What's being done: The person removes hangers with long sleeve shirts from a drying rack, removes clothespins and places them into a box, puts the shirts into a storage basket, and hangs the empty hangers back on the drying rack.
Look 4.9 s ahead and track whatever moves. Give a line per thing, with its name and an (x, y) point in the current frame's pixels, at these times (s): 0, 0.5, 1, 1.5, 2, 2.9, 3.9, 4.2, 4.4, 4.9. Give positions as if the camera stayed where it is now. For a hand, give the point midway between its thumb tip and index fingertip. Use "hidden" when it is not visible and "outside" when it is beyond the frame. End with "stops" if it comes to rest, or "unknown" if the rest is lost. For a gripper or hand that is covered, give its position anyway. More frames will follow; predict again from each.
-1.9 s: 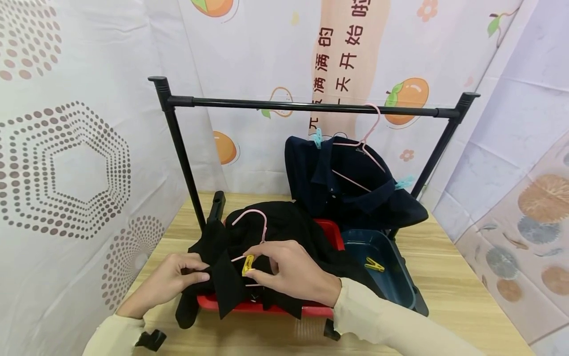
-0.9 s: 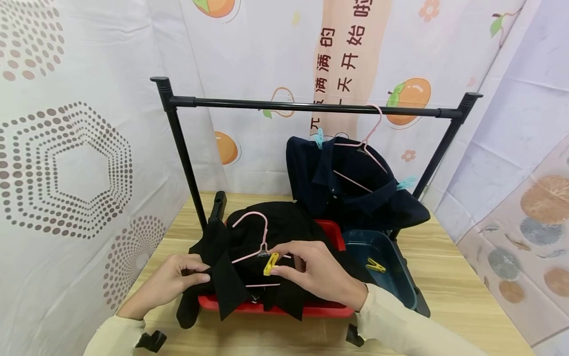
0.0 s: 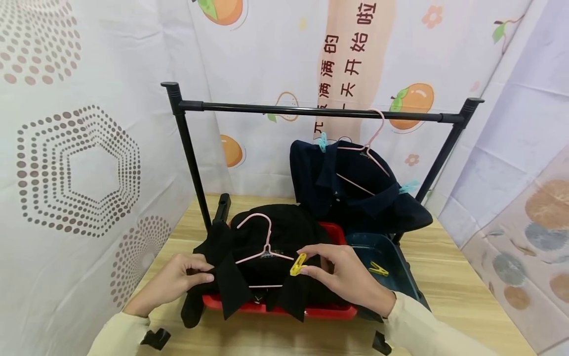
yellow clothespin: (298, 264) (311, 264) (328, 261) (346, 259) (362, 256) (382, 260) (390, 273) (392, 276) (391, 282) (390, 285)
right hand: (297, 266) (312, 265) (329, 262) (349, 259) (364, 256) (386, 258) (392, 269) (391, 275) (390, 280) (388, 293)

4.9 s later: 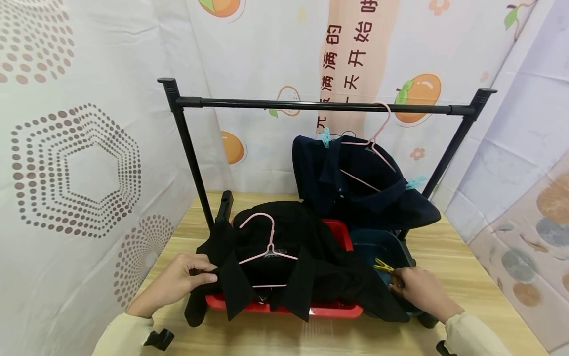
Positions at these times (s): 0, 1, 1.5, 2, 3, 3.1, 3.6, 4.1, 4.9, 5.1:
pink wire hanger: (270, 252) (270, 252) (270, 252) (270, 252) (257, 249) (260, 248) (264, 249) (255, 249) (242, 246) (242, 244)
left hand: (214, 281) (215, 280) (215, 280) (215, 279) (239, 264) (236, 262) (237, 258) (234, 260) (221, 257) (221, 255)
right hand: (394, 291) (390, 284) (356, 279) (354, 281) (346, 270) (346, 270) (344, 270) (350, 270) (349, 256) (339, 261)

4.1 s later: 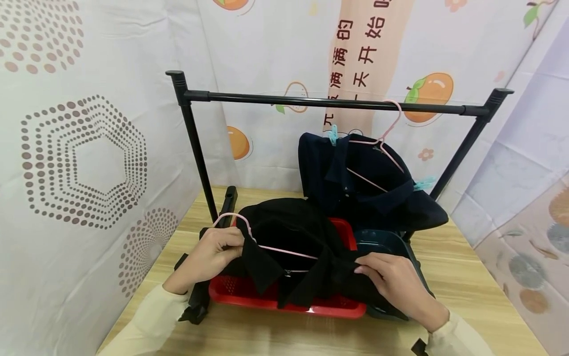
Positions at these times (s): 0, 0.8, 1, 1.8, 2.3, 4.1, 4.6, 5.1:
pink wire hanger: (260, 246) (247, 243) (247, 241) (245, 242) (245, 239) (247, 233) (256, 236) (256, 234)
black long sleeve shirt: (289, 257) (290, 255) (290, 254) (289, 253) (287, 248) stops
left hand: (238, 256) (225, 253) (225, 251) (225, 253) (213, 248) (223, 247) stops
right hand: (355, 270) (354, 256) (343, 261) (347, 257) (356, 256) unknown

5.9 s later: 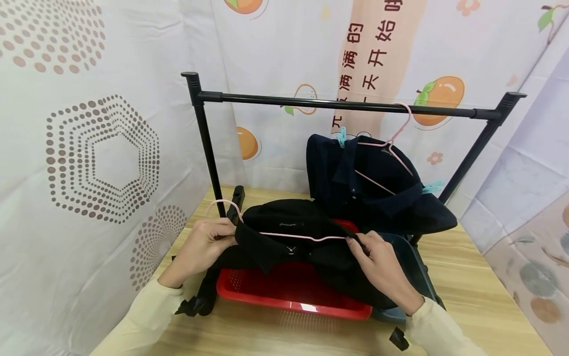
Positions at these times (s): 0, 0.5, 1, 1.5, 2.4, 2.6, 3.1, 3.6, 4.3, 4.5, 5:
pink wire hanger: (262, 233) (269, 236) (272, 233) (262, 231) (270, 236) (272, 238) (276, 233) (292, 229) (302, 227) (310, 225) (320, 224)
left hand: (237, 244) (236, 243) (235, 243) (237, 243) (246, 244) (249, 244) (248, 242) (247, 243) (242, 245) stops
right hand: (350, 249) (349, 250) (349, 250) (330, 254) (331, 257) (333, 260) (346, 258) (363, 255) (375, 255) (383, 255) (391, 256)

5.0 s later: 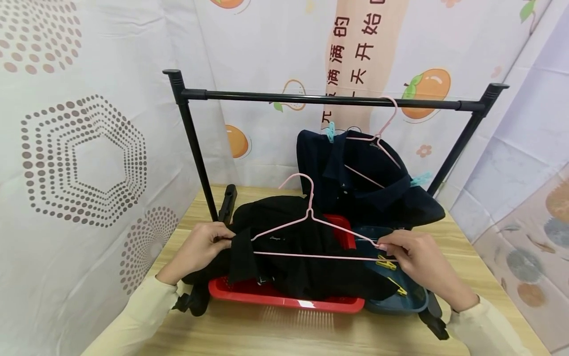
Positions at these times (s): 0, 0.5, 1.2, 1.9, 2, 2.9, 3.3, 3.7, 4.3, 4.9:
pink wire hanger: (310, 221) (320, 224) (336, 221) (351, 195) (352, 191) (342, 169) (332, 161) (316, 146) (296, 129) (262, 139)
left hand: (232, 244) (228, 250) (230, 264) (220, 254) (212, 254) (213, 273) stops
right hand: (381, 250) (390, 253) (408, 257) (411, 250) (409, 249) (395, 236) (387, 225) (373, 210) (352, 187) (319, 185)

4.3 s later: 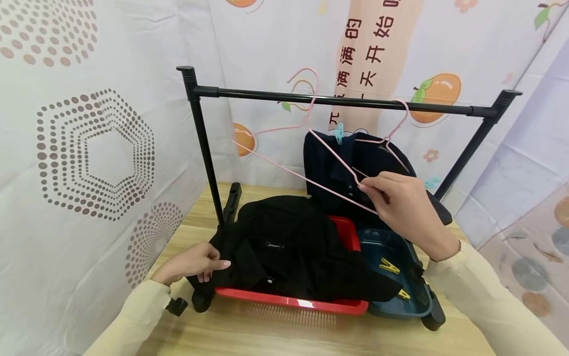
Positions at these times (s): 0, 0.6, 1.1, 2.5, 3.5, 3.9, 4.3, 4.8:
pink wire hanger: (306, 130) (272, 139) (265, 141) stops
left hand: (216, 270) (216, 270) (216, 270) (215, 267) (231, 244) (258, 282) (247, 261) (239, 224)
right hand: (361, 189) (327, 186) (315, 192) (363, 274) (350, 248) (327, 269) (326, 274) (332, 229)

